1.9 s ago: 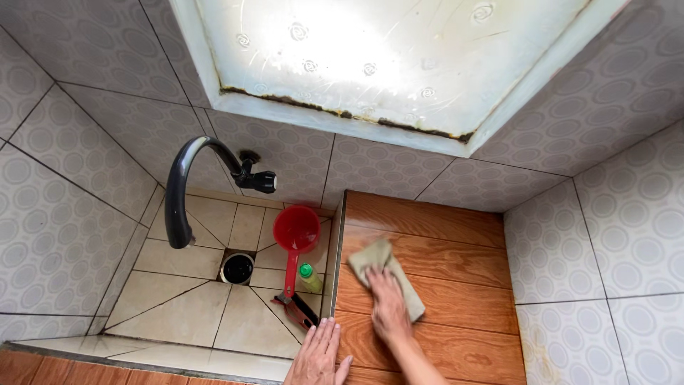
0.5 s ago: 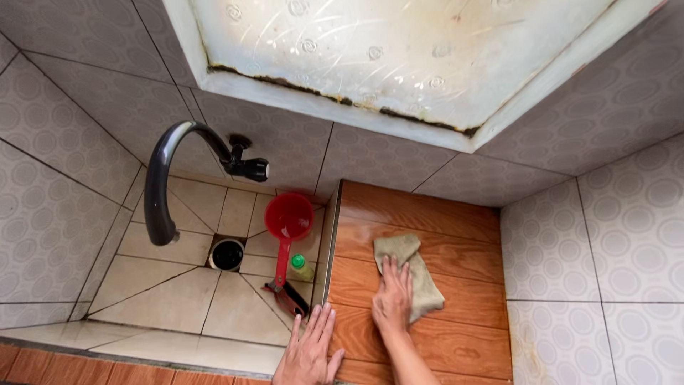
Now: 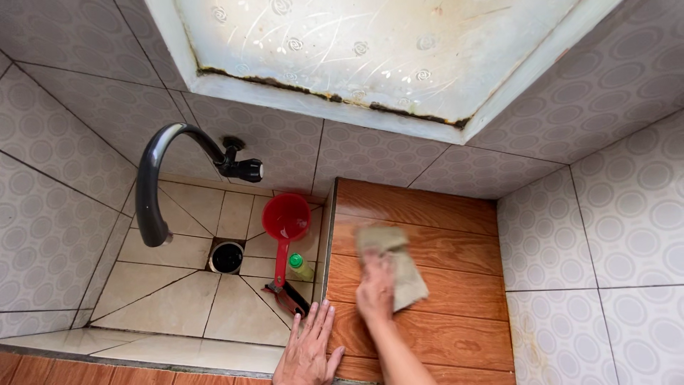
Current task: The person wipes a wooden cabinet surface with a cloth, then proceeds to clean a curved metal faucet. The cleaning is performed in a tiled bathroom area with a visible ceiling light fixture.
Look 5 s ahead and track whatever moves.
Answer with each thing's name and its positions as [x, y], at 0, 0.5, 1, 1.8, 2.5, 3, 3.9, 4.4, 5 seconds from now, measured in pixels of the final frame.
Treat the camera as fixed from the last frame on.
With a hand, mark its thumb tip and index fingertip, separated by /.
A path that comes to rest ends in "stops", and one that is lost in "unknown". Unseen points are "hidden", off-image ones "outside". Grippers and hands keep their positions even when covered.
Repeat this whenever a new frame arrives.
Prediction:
beige cleaning cloth: [393, 267] [386, 269] [381, 321] [378, 313] [395, 326] [398, 291] [377, 233] [357, 237] [360, 256]
left hand: [340, 351]/[327, 307] [340, 350]/[328, 306] [340, 339]/[334, 318] [271, 354]/[254, 316] [259, 351]/[249, 320] [246, 331]/[235, 306] [248, 320]/[241, 305] [251, 322]/[243, 305] [252, 320]/[242, 298]
right hand: [371, 279]/[364, 258] [375, 288]/[367, 263] [367, 335]/[357, 313] [357, 333]/[352, 305] [367, 324]/[370, 299] [367, 291]/[369, 265] [353, 239]/[353, 218] [346, 255]/[335, 232] [348, 269]/[340, 245]

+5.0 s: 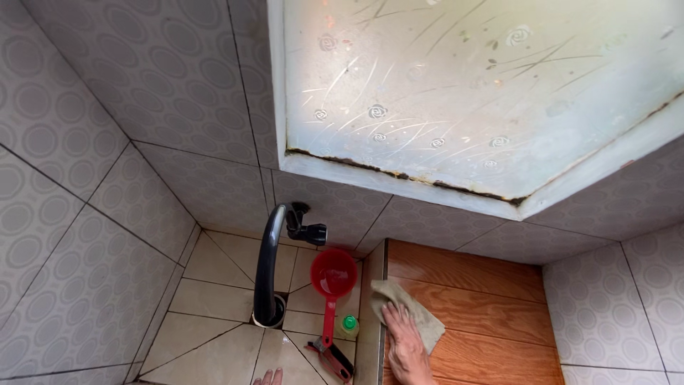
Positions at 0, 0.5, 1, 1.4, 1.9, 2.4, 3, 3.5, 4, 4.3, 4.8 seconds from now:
beige cleaning cloth: [407, 313] [397, 294] [331, 291] [314, 194] [300, 198] [303, 200] [305, 199] [307, 204] [303, 209] stops
left hand: [292, 369]/[282, 345] [308, 371]/[288, 342] [317, 269]/[328, 266] [286, 217]/[296, 219] [301, 195]/[300, 211] [296, 195]/[295, 214] [298, 200]/[301, 212] [296, 207]/[299, 212] [285, 223]/[289, 231] [293, 216]/[301, 212] [286, 221]/[290, 214]
right hand: [395, 326]/[386, 300] [405, 290]/[398, 280] [347, 270]/[336, 273] [322, 207]/[319, 197] [312, 210]/[303, 205] [305, 204]/[319, 216] [309, 199]/[310, 201] [307, 202]/[317, 195] [316, 202]/[311, 197] [316, 205]/[321, 197] [318, 205]/[312, 203]

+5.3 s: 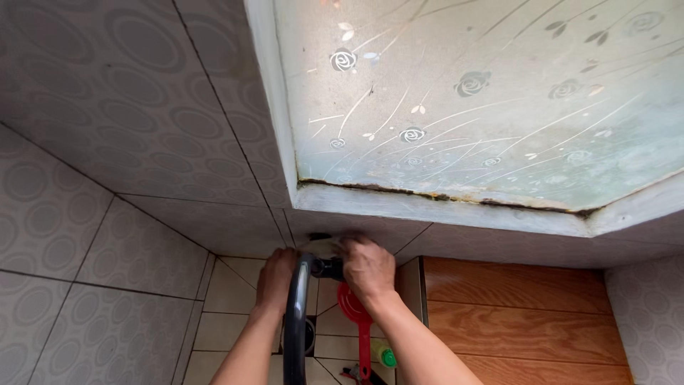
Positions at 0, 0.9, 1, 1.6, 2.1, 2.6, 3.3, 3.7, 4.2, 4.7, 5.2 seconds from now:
beige cleaning cloth: [323, 248] [308, 279] [316, 297] [327, 282] [331, 280] [333, 282] [326, 288] [324, 278] [345, 296] [363, 286] [374, 285]
left hand: [296, 260]/[298, 255] [283, 287]/[285, 289] [284, 275]/[285, 278] [302, 275]/[300, 270] [299, 272]/[301, 271] [299, 293]/[301, 295] [297, 279]/[295, 286] [287, 277]/[290, 277] [278, 285]/[275, 269] [347, 305]/[358, 292] [364, 326]/[360, 332]
right hand: [351, 247]/[340, 245] [323, 302]/[322, 302] [330, 327]/[329, 327] [333, 302]/[334, 306] [337, 286]/[343, 294] [335, 284]/[337, 293] [333, 297]/[334, 303] [332, 293]/[336, 298] [371, 261]/[341, 283] [372, 304]/[366, 285] [383, 308]/[375, 298]

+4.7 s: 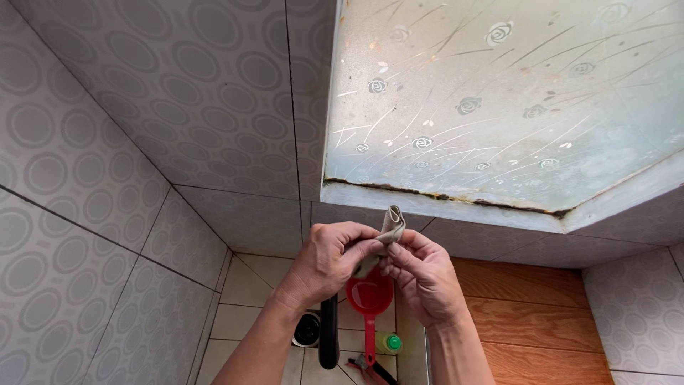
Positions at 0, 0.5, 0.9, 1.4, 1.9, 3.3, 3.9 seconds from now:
beige cleaning cloth: [387, 233] [395, 232] [388, 264] [427, 282] [460, 293] [340, 266] [339, 263]
left hand: [377, 242]/[383, 237] [390, 253]/[386, 262] [351, 226]/[359, 244] [397, 285]/[381, 236] [425, 338]/[420, 306] [325, 272]/[322, 273] [315, 252]/[316, 257]
right hand: [393, 246]/[387, 236] [400, 251]/[393, 246] [459, 257]/[454, 257] [461, 276]/[457, 250] [567, 228]/[556, 224] [341, 288]/[342, 298] [342, 309]/[344, 315]

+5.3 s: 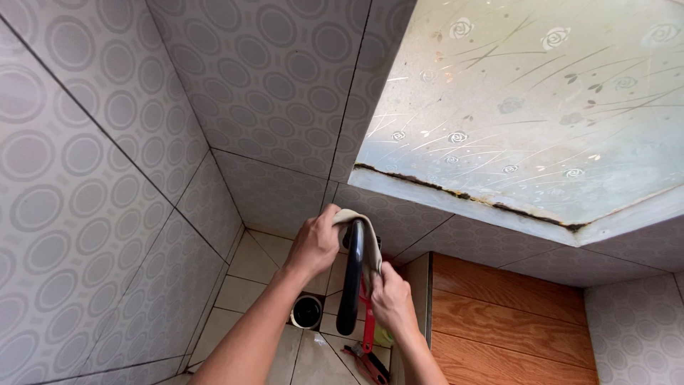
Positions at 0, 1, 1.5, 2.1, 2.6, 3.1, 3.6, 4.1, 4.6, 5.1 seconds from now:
beige cleaning cloth: [361, 227] [367, 227] [356, 230] [361, 226] [362, 243] [373, 255] [361, 254] [375, 255] [356, 249] [313, 362]
curved black faucet spout: [353, 275] [353, 275] [353, 275] [353, 275] [353, 275] [360, 290] [355, 299] [387, 291] [353, 289] [355, 264]
left hand: [332, 225]/[337, 223] [327, 216]/[330, 227] [319, 250]/[323, 260] [328, 242]/[333, 250] [306, 238]/[319, 239] [350, 262]/[355, 258] [324, 265]/[329, 266] [342, 265]/[350, 263] [320, 257]/[329, 255] [272, 338]/[267, 348]
right hand: [378, 269]/[374, 278] [408, 217]/[402, 228] [376, 235]/[373, 238] [383, 247]/[373, 253] [408, 257]/[397, 246] [392, 277]/[382, 278] [400, 270]/[393, 265] [403, 274]/[386, 275] [390, 287]/[378, 283] [363, 350]/[358, 360]

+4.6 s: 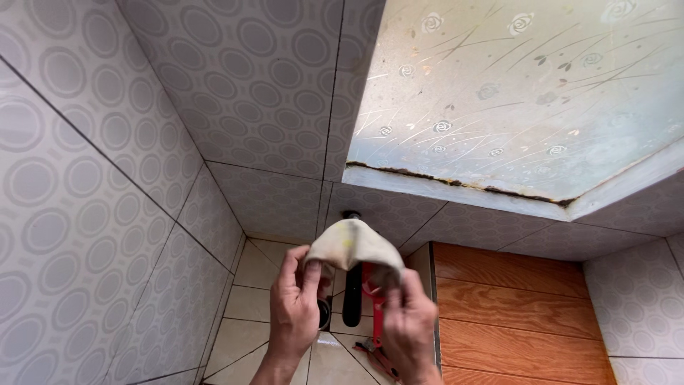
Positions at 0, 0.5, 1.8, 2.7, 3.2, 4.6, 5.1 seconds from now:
beige cleaning cloth: [352, 247] [321, 363] [398, 282] [341, 277] [349, 256] [338, 225] [328, 204]
curved black faucet spout: [353, 287] [352, 261] [370, 268] [373, 276] [374, 270] stops
left hand: [317, 258]/[326, 255] [278, 343]/[274, 354] [353, 276]/[351, 294] [324, 257]/[334, 276] [338, 226]/[348, 246] [316, 188]/[327, 202] [302, 173]/[313, 181]
right hand: [389, 280]/[376, 278] [369, 345]/[365, 355] [428, 286]/[416, 292] [390, 256]/[379, 276] [398, 228]/[391, 247] [379, 206]/[375, 219] [373, 208]/[368, 219]

